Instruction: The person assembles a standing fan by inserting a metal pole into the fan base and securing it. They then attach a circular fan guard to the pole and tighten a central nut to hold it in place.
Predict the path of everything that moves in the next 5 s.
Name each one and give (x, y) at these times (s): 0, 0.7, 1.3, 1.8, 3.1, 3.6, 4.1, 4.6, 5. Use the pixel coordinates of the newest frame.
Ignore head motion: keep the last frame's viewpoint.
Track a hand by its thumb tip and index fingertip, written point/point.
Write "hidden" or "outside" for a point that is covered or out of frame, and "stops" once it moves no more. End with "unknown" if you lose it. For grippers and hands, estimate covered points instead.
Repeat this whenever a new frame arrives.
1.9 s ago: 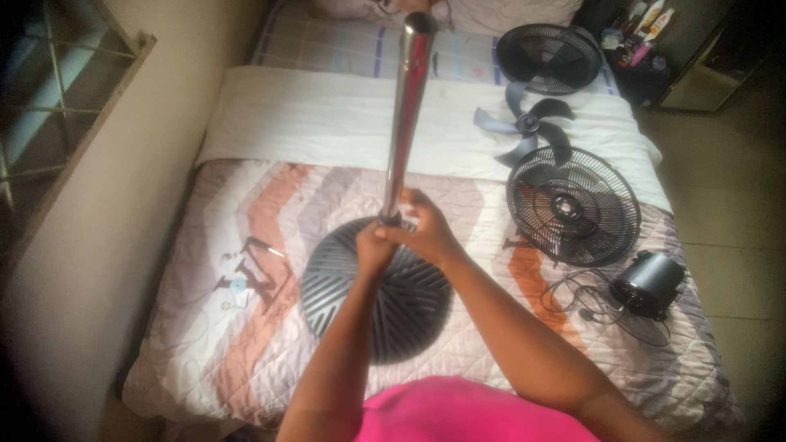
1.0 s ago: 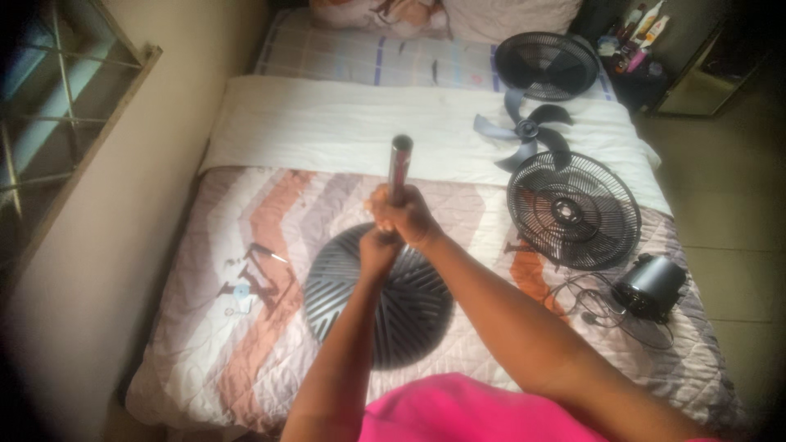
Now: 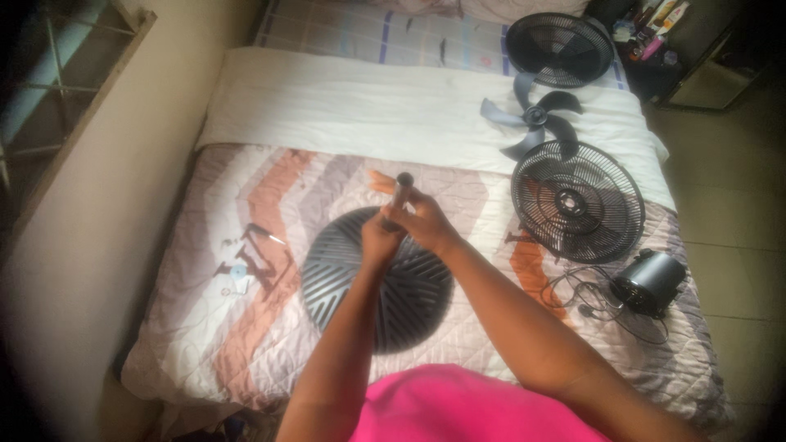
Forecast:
round black slotted fan base: (377, 280) (377, 280) (381, 276) (339, 243) (410, 155) (453, 203) (451, 217) (468, 165) (446, 157)
black and chrome telescopic fan pole: (392, 223) (391, 226) (402, 229) (494, 178) hidden hidden hidden hidden hidden
left hand: (409, 224)/(402, 214) (406, 223)/(401, 214) (353, 289)/(342, 283) (368, 318)/(367, 326) (273, 226)/(282, 201) (288, 239)/(298, 220) (295, 245)/(301, 227) (291, 159)/(305, 153) (294, 143)/(306, 147)
right hand: (383, 211)/(376, 189) (382, 211)/(375, 192) (382, 244)/(388, 235) (473, 176)/(472, 181) (498, 203)/(467, 199) (599, 208)/(569, 188) (588, 219)/(567, 193) (616, 158)/(581, 149) (574, 149)/(558, 150)

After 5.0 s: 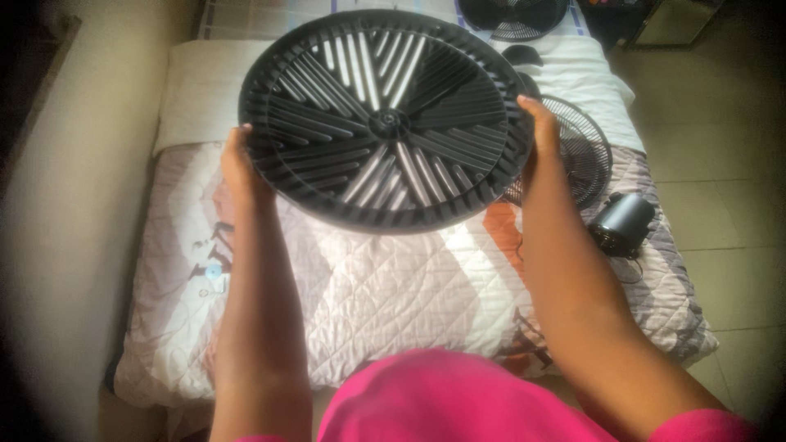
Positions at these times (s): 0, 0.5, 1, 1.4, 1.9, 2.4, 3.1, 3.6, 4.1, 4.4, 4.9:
round black slotted fan base: (386, 123) (381, 143) (381, 111) (380, 136) (375, 138) (364, 142) (365, 163) (356, 169) (385, 178) (360, 165) (303, 145)
black and chrome telescopic fan pole: hidden hidden hidden (380, 236) (377, 235) (376, 239) hidden hidden hidden (325, 259) (334, 226)
left hand: (241, 130)/(255, 133) (249, 161)/(260, 152) (217, 119)/(237, 105) (252, 146)/(261, 136) (251, 153)/(257, 142) (234, 161)/(246, 156) (246, 203)/(247, 185) (249, 214)/(250, 193) (308, 201)/(301, 185) (299, 199)/(296, 185) (254, 207)/(259, 206)
right hand: (521, 100)/(508, 104) (510, 122)/(511, 118) (528, 79)/(512, 83) (503, 115)/(496, 116) (493, 122)/(488, 129) (484, 118)/(481, 123) (480, 141)/(495, 115) (391, 218)/(377, 174) (352, 277)/(336, 228) (346, 280)/(311, 228) (402, 242)/(399, 243)

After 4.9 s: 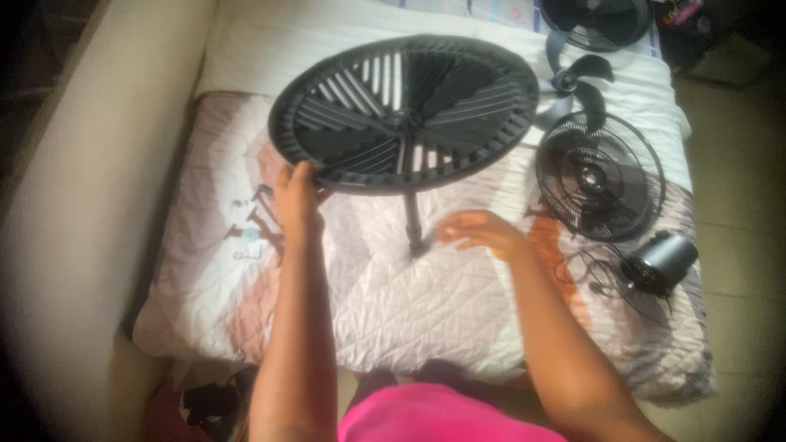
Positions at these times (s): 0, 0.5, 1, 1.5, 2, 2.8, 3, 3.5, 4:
round black slotted fan base: (404, 118) (405, 106) (403, 126) (415, 135) stops
black and chrome telescopic fan pole: (411, 211) (429, 209) (435, 219) (442, 218) (433, 204) stops
round metal washer: (250, 235) (250, 235) (250, 235) (250, 235) (250, 235) (250, 235) (250, 235) (250, 235) (254, 205)
L-shaped metal bolt: (253, 254) (253, 254) (253, 254) (253, 254) (253, 254) (260, 224) (259, 218) (288, 195) (306, 195)
left hand: (308, 164)/(311, 163) (301, 160)/(313, 162) (322, 175)/(329, 176) (316, 192)/(334, 201) (285, 253)/(308, 244) (278, 238)/(273, 233) (271, 231)/(268, 229) (304, 212)/(301, 214) (264, 211)/(246, 205)
right hand: (454, 230)/(445, 228) (417, 202)/(424, 197) (426, 226)/(432, 223) (440, 207)/(439, 205) (361, 230)/(357, 230) (304, 219)/(301, 219) (310, 222)/(308, 222) (316, 198)/(303, 212) (326, 195)/(313, 210)

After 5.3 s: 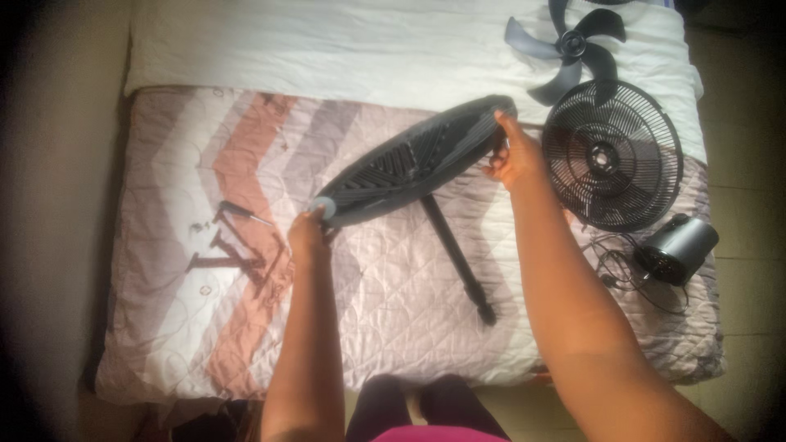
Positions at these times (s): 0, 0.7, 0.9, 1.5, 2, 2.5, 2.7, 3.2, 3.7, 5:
round black slotted fan base: (415, 161) (522, 244) (565, 301) (493, 301) (517, 352) (530, 323) (525, 311) (524, 323) (523, 320) (482, 271)
round metal washer: (322, 207) (311, 260) (330, 298) (291, 310) (302, 343) (446, 182) (444, 192) (454, 214) (456, 217) (464, 219)
L-shaped metal bolt: (505, 147) (575, 212) (601, 236) (710, 335) (597, 326) (501, 319) (499, 318) (497, 326) (496, 323) (480, 220)
left hand: (320, 207)/(318, 209) (310, 261)/(292, 258) (328, 289)/(318, 305) (293, 296)/(281, 314) (311, 308)/(296, 318) (437, 164)/(432, 162) (431, 174)/(430, 170) (443, 198)/(445, 186) (446, 195)/(447, 178) (315, 249)/(252, 187)
right hand: (496, 112)/(493, 132) (666, 223)/(619, 188) (665, 266)/(619, 220) (698, 255)/(690, 240) (481, 282)/(463, 272) (487, 305)/(466, 294) (490, 300)/(465, 290) (483, 309)/(464, 295) (485, 307)/(464, 293) (481, 211)/(464, 198)

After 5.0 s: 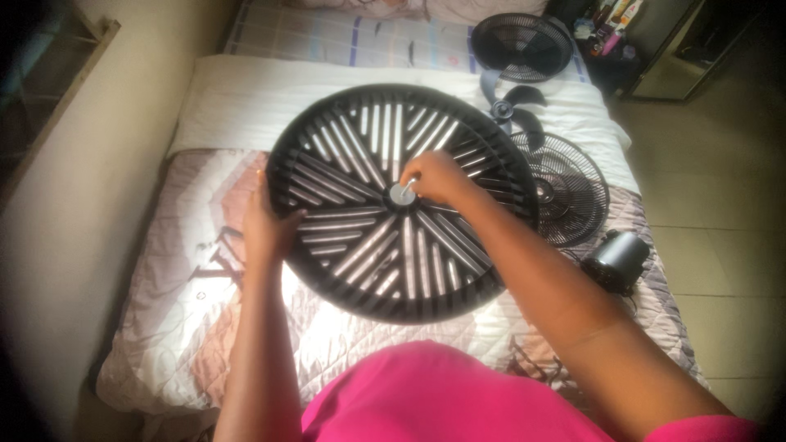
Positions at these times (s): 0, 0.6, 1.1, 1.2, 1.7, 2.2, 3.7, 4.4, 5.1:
right hand: (414, 189)/(402, 181) (410, 187)/(409, 182) (413, 184)/(407, 184) (409, 188)/(404, 182) (431, 200)/(427, 201) (411, 196)/(389, 184) (410, 193)/(420, 192) (410, 194)/(400, 195) (400, 197)/(401, 195)

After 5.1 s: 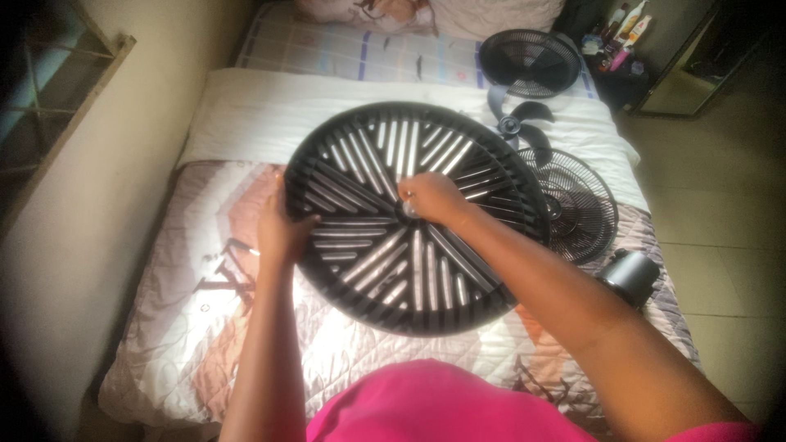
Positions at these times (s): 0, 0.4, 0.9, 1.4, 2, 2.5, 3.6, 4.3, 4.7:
left hand: (317, 221)/(279, 175) (308, 216)/(270, 171) (307, 212)/(298, 165) (310, 208)/(301, 169) (310, 209)/(300, 174) stops

